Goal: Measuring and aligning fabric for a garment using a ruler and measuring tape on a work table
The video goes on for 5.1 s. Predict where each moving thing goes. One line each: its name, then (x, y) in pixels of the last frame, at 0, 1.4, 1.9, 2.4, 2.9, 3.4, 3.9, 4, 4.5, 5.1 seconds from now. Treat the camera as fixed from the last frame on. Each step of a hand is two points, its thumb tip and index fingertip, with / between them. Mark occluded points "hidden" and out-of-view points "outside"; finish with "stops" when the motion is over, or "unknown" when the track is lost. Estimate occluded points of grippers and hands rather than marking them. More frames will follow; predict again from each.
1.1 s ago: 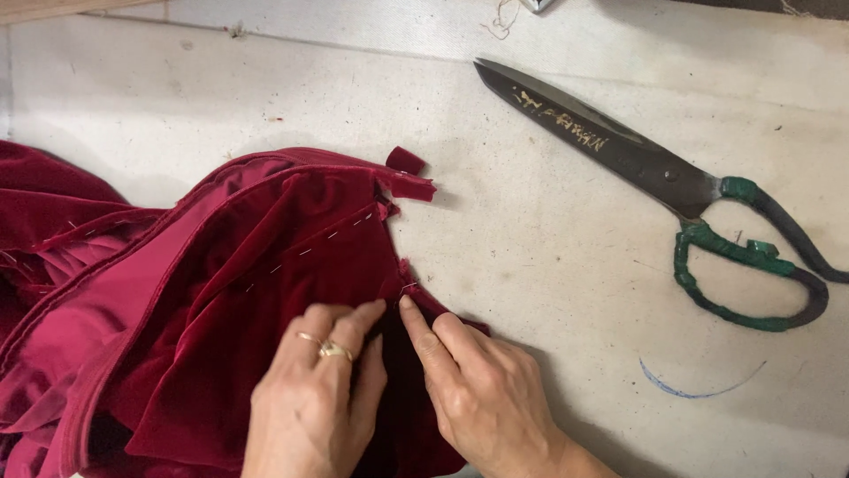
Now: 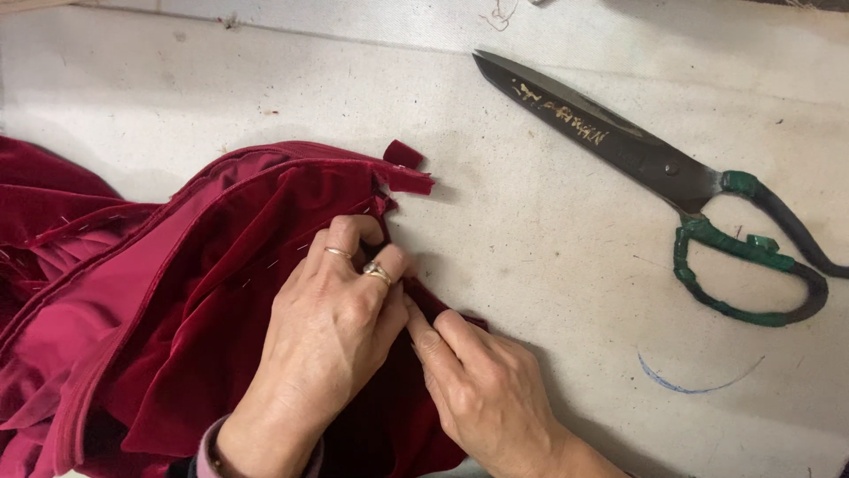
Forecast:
burgundy velvet garment: (219, 305) (235, 323) (232, 326) (219, 322) (217, 317) (219, 315) (220, 313) (221, 312) (223, 308) (218, 314)
left hand: (399, 288)/(396, 274) (398, 288)/(399, 264) (410, 293)/(391, 289) (401, 308)/(389, 299) (388, 309)/(391, 291) (388, 317)/(382, 310) (385, 313)/(387, 308) (387, 313)/(389, 311) (393, 313)/(394, 309) (394, 298)/(404, 282)
right hand: (428, 341)/(405, 302) (413, 353)/(394, 310) (414, 353)/(394, 314) (411, 348)/(399, 313) (411, 345)/(394, 310) (420, 349)/(388, 317) stops

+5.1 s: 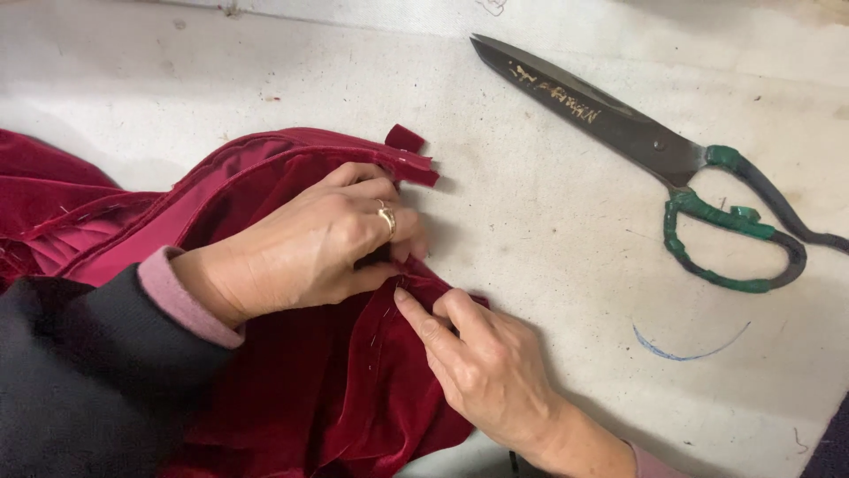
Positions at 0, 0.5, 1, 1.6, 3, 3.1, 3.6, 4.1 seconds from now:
burgundy velvet garment: (232, 292) (231, 294) (229, 293) (220, 299) (193, 316) (195, 317) (201, 314) (209, 309)
left hand: (401, 276)/(412, 260) (399, 269)/(403, 246) (404, 245)/(399, 239) (326, 294)/(360, 232) (377, 351)/(390, 283) (394, 356)/(406, 293) (401, 349)/(411, 288) (429, 344)/(419, 295)
right hand: (428, 320)/(398, 291) (425, 326)/(399, 292) (425, 327)/(400, 293) (427, 327)/(403, 295) (437, 333)/(403, 302) (435, 333)/(406, 303) (437, 348)/(417, 318) (489, 382)/(474, 355)

